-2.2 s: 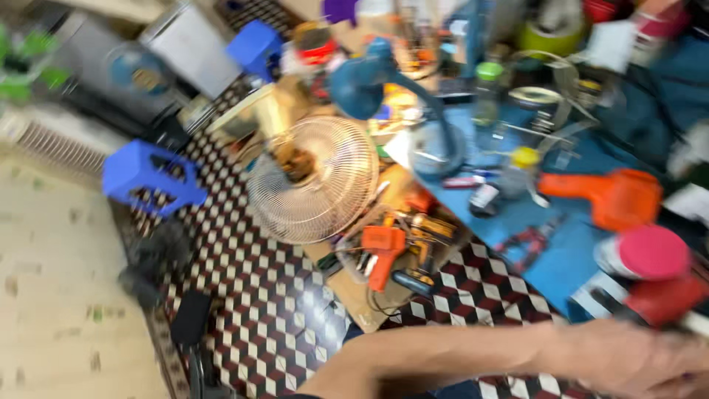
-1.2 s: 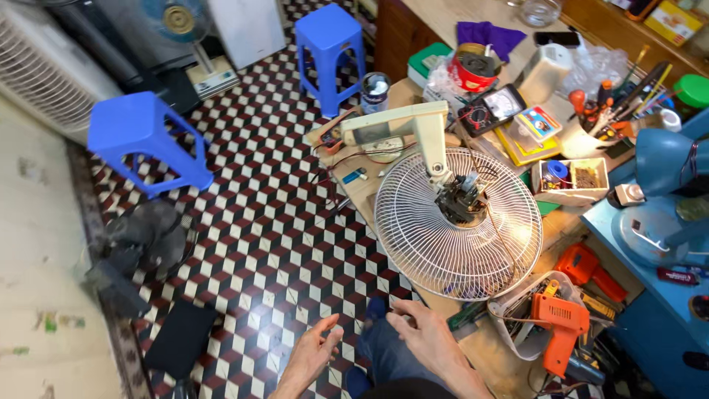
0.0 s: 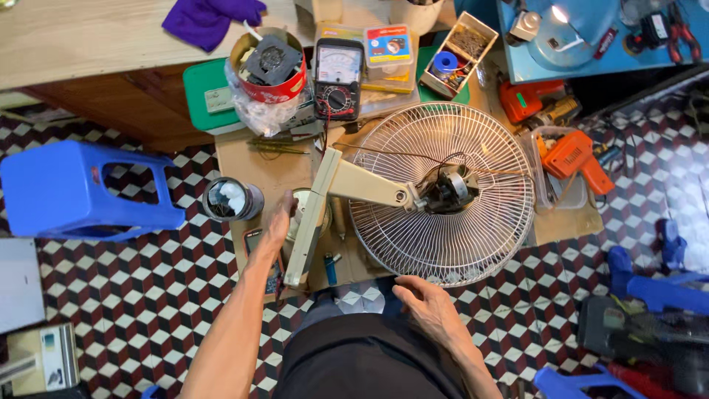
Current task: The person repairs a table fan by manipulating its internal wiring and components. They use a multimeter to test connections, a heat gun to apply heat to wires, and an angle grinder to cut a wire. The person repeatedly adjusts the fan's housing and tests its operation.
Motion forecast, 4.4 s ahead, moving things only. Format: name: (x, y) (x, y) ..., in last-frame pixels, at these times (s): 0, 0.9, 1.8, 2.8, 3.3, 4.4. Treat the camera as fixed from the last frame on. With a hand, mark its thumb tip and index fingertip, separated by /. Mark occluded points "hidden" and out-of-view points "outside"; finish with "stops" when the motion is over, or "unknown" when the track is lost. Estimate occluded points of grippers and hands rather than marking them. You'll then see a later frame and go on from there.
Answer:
cream table fan with wire guard: (430, 193) (433, 202) (434, 200) (435, 200) (436, 202) (435, 207)
left hand: (291, 182)/(300, 192) (331, 223)/(327, 207) (333, 228)/(330, 206) (334, 236)/(329, 207) (338, 239)/(331, 206) (336, 255)/(328, 221)
right hand: (398, 290)/(398, 282) (354, 315)/(357, 298) (355, 329)/(356, 316) (358, 333)/(359, 321) (362, 331)/(362, 318) (424, 240)/(401, 237)

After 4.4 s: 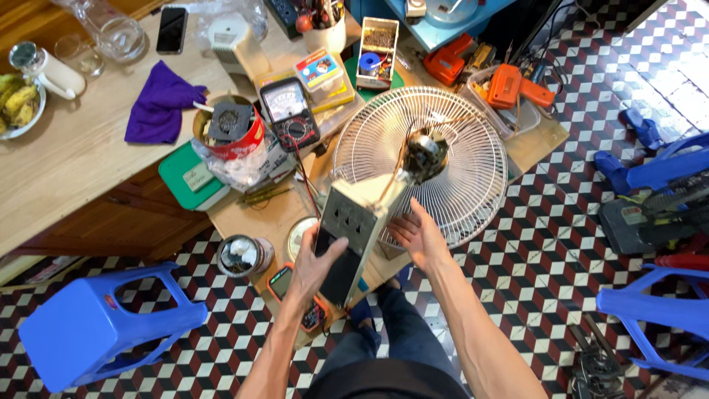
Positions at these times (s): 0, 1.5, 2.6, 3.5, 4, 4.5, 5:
cream table fan with wire guard: (410, 172) (505, 219) outside outside outside outside outside
left hand: (345, 243)/(327, 223) (500, 178)/(491, 167) (447, 224)/(430, 209) (594, 253)/(594, 244) (583, 242)/(586, 232) (591, 240)/(588, 232) (596, 239)/(594, 231)
right hand: (413, 198)/(395, 210) (485, 281)/(510, 278) (664, 268)/(642, 260) outside outside outside outside

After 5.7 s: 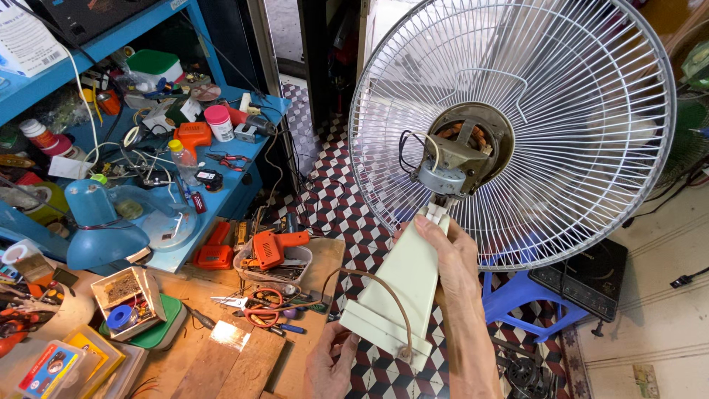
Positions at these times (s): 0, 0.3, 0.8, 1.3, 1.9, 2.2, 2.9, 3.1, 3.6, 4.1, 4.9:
cream table fan with wire guard: (474, 157) (471, 160) (466, 161) (454, 162) (356, 213) (302, 225) (260, 262) (263, 259) (256, 254) (254, 256) (246, 263)
left hand: (354, 334)/(350, 327) (352, 336)/(349, 326) (350, 337)/(347, 328) (341, 338)/(332, 321) (323, 379)/(281, 337) (240, 363)/(200, 347) (173, 398)/(143, 378) (176, 393)/(141, 380) (171, 398)/(116, 382) outside/(116, 382) outside/(111, 396)
right hand: (417, 220)/(416, 218) (415, 220)/(413, 219) (411, 222)/(410, 219) (403, 222)/(403, 219) (333, 234)/(335, 234) (271, 265)/(276, 261) (215, 313)/(220, 310) (216, 312)/(219, 312) (200, 317)/(209, 312) (197, 320)/(206, 315) (188, 332)/(203, 326)

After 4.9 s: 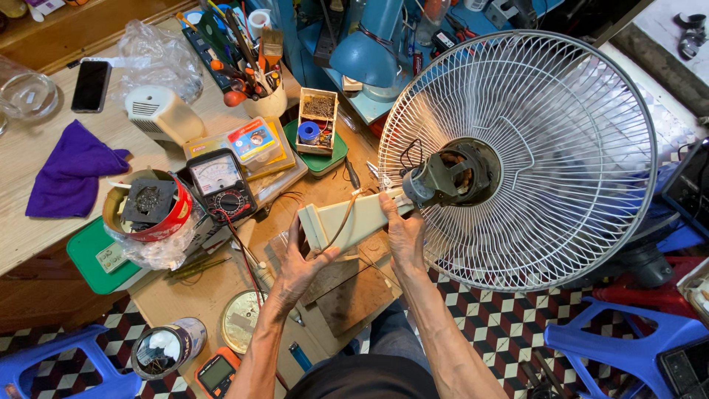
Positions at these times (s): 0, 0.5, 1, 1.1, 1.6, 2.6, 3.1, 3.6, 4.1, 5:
cream table fan with wire guard: (471, 175) (465, 173) (463, 175) (463, 175) (460, 180) (465, 194) stops
left hand: (338, 258)/(299, 206) (325, 258)/(293, 212) (319, 260)/(289, 215) (319, 260)/(289, 215) (312, 263)/(287, 216) (305, 258)/(285, 210) stops
right hand: (383, 201)/(386, 200) (374, 202)/(378, 202) (370, 204)/(373, 205) (369, 204)/(372, 205) (364, 207)/(366, 211) (357, 217)/(363, 212) stops

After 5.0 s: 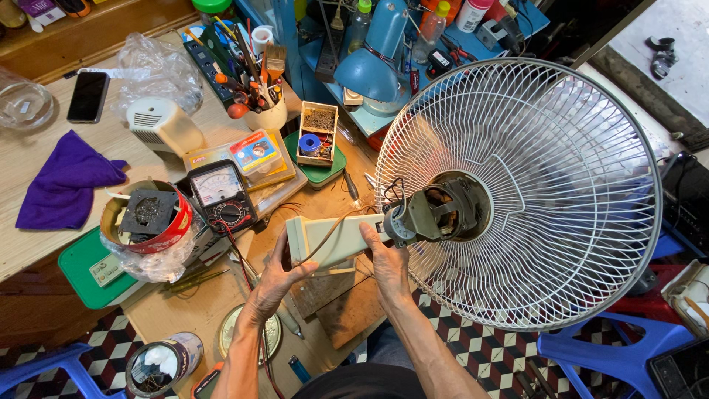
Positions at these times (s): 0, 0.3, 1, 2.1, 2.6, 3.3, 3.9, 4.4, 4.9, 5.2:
cream table fan with wire guard: (463, 207) (463, 207) (465, 208) (465, 207) (464, 207) (476, 213) (395, 241) (363, 245) (352, 248) (351, 251)
left hand: (313, 269)/(289, 222) (313, 269)/(291, 222) (315, 273)/(290, 222) (314, 271)/(291, 223) (315, 269)/(293, 223) (343, 275)/(293, 221) (351, 326)/(273, 258) (338, 309)/(264, 262) (339, 317)/(275, 281) (332, 326)/(271, 290)
right hand: (363, 231)/(367, 229) (364, 231)/(366, 229) (366, 233)/(368, 229) (367, 233)/(369, 229) (366, 229)/(368, 225) (398, 231)/(388, 229) (367, 255)/(350, 254) (346, 250)/(332, 255) (340, 258)/(329, 268) (337, 264)/(321, 272)

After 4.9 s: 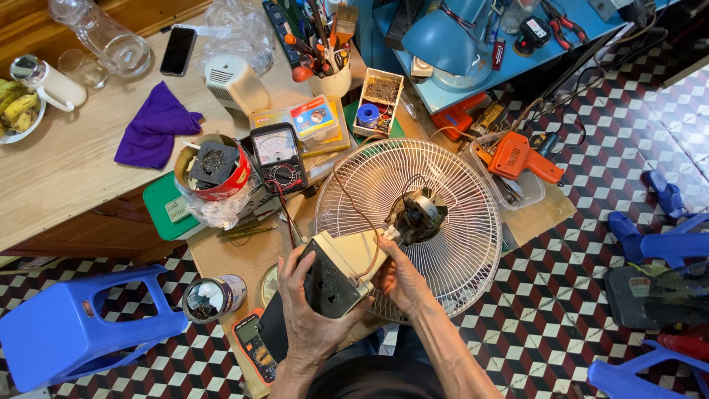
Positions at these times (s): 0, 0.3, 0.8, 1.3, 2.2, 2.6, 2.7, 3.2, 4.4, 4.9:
cream table fan with wire guard: (397, 233) (395, 236) (389, 237) (383, 246) (389, 247) (389, 246) (388, 246) (391, 247) (382, 247) (393, 244)
left hand: (370, 302)/(311, 254) (363, 309)/(307, 262) (355, 316)/(298, 271) (356, 318)/(299, 274) (359, 321)/(304, 275) (361, 322)/(305, 276) (362, 323)/(306, 278) (363, 324)/(310, 283) (360, 320)/(303, 278) (365, 323)/(305, 273)
right hand: (383, 241)/(371, 248) (378, 247)/(363, 251) (384, 260)/(369, 262) (414, 291)/(406, 293) (406, 293)/(398, 291) (407, 293)/(400, 290) (407, 293)/(400, 290) (408, 293)/(400, 291) (385, 288)/(376, 286) (398, 295)/(389, 296)

